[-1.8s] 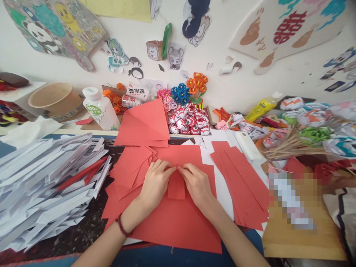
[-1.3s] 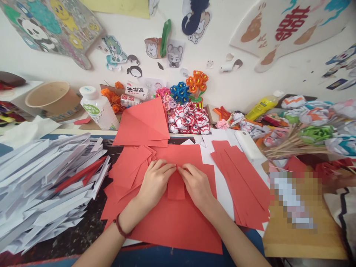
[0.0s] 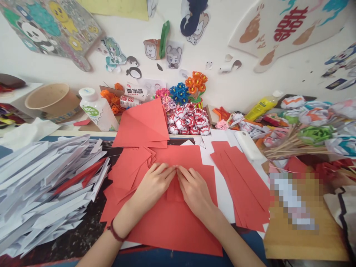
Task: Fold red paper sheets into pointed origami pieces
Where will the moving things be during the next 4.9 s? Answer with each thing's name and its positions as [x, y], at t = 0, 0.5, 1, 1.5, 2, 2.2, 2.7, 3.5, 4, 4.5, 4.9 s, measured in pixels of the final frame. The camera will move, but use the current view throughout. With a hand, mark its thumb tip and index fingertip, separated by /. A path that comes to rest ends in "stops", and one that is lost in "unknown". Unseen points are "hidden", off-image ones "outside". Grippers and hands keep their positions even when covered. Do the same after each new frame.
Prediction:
red origami paper piece: [176, 185] [176, 188] [176, 188] [175, 187] [179, 185] [179, 190] [184, 187] [181, 189] [180, 191] stops
left hand: [172, 177]/[178, 170] [168, 181]/[177, 170] [165, 182]/[175, 170] [167, 178]/[173, 171] [175, 171]/[173, 174] [181, 172]/[178, 177] [175, 177]/[173, 181] [173, 176]/[173, 182] [175, 179]/[179, 179] [175, 181]/[181, 177] [175, 184]/[181, 177]
right hand: [185, 178]/[175, 171] [188, 182]/[175, 170] [187, 180]/[176, 170] [190, 185]/[185, 174] [189, 177]/[185, 170] [183, 179]/[185, 182] [193, 193]/[190, 193] [185, 175]/[185, 179] [184, 176]/[187, 184] [190, 179]/[181, 179] [190, 183]/[180, 177]

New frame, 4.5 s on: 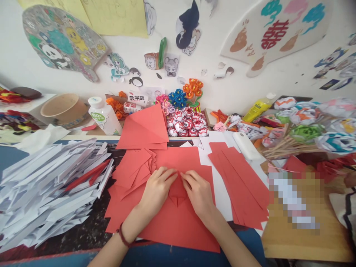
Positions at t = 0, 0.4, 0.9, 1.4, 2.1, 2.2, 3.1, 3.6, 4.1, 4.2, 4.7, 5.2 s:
left hand: [173, 180]/[179, 176] [173, 182]/[179, 176] [171, 182]/[179, 175] [171, 183]/[178, 175] [170, 183]/[179, 174] [170, 183]/[179, 175] [170, 183]/[179, 176] [173, 182]/[181, 174] [173, 182]/[182, 174] [173, 182]/[182, 174] [170, 183]/[181, 174] [166, 182]/[179, 167]
right hand: [187, 178]/[180, 178] [188, 181]/[178, 176] [193, 185]/[179, 175] [193, 185]/[179, 175] [190, 186]/[177, 175] [190, 187]/[177, 175] [191, 188]/[177, 177] [192, 190]/[176, 177] [193, 191]/[178, 178] [193, 191]/[177, 178] [199, 196]/[183, 182] [196, 187]/[179, 175]

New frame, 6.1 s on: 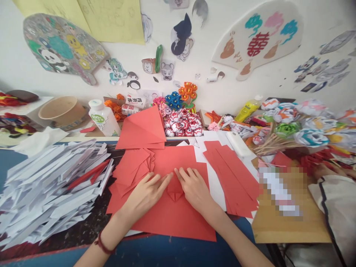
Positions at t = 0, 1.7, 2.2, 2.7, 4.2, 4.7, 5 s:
red origami paper piece: [175, 185] [164, 186] [171, 182] [174, 178] stops
right hand: [187, 180]/[175, 169] [171, 186]/[174, 184] [180, 179]/[180, 181] [182, 177]/[182, 179] [180, 174]/[177, 173] [184, 175]/[177, 176] [184, 178]/[179, 179]

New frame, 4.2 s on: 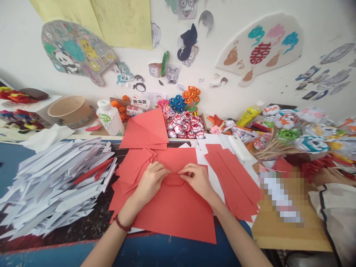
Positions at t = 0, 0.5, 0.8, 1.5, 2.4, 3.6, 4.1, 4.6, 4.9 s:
left hand: [166, 172]/[172, 173] [167, 179]/[171, 176] [165, 179]/[171, 176] [163, 181]/[171, 178] [171, 175]/[171, 176] [167, 182]/[162, 189] [168, 180]/[169, 181] [167, 178]/[171, 180] [165, 180]/[173, 181]
right hand: [182, 175]/[179, 174] [185, 176]/[179, 176] [185, 179]/[180, 179] [187, 180]/[180, 181] [178, 176]/[178, 179] [188, 179]/[187, 180] [183, 182]/[182, 180] [183, 178]/[181, 179] [184, 178]/[180, 183]

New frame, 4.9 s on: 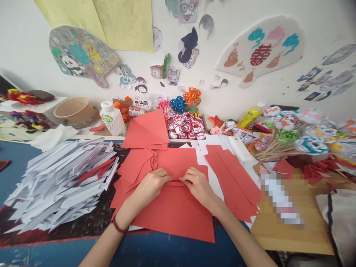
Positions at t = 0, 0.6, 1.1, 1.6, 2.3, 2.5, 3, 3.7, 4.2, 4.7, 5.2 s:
red origami paper piece: [176, 182] [177, 182] [175, 181] [175, 180] [178, 182] [177, 180] [178, 180] [176, 182] [172, 198] [102, 166] [99, 169]
left hand: [165, 179]/[173, 181] [168, 185]/[171, 183] [167, 185]/[171, 183] [167, 186]/[170, 186] [172, 181]/[171, 183] [172, 181]/[172, 181] [165, 186]/[166, 191] [172, 188]/[170, 192] [159, 208]/[156, 213] [113, 177]/[116, 166] [136, 164]/[137, 166]
right hand: [184, 178]/[180, 183] [185, 180]/[178, 180] [182, 182]/[178, 184] [184, 183]/[180, 187] [186, 182]/[182, 179] [181, 182]/[180, 181] [192, 184]/[187, 190] [184, 185]/[180, 190] [184, 195]/[180, 201] [185, 187]/[181, 190] [187, 185]/[182, 189]

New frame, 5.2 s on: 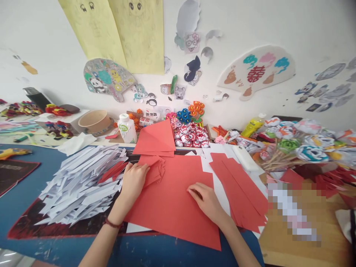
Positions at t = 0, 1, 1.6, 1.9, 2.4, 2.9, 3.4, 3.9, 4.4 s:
red origami paper piece: [150, 173] [181, 195] [182, 196] [183, 198] [183, 205] stops
left hand: [147, 168]/[147, 170] [174, 193]/[174, 194] [175, 213]/[183, 200] stops
right hand: [193, 189]/[188, 193] [191, 194]/[188, 197] [193, 194]/[188, 188] [194, 213]/[186, 200] [193, 215]/[185, 198] [194, 214]/[184, 197] stops

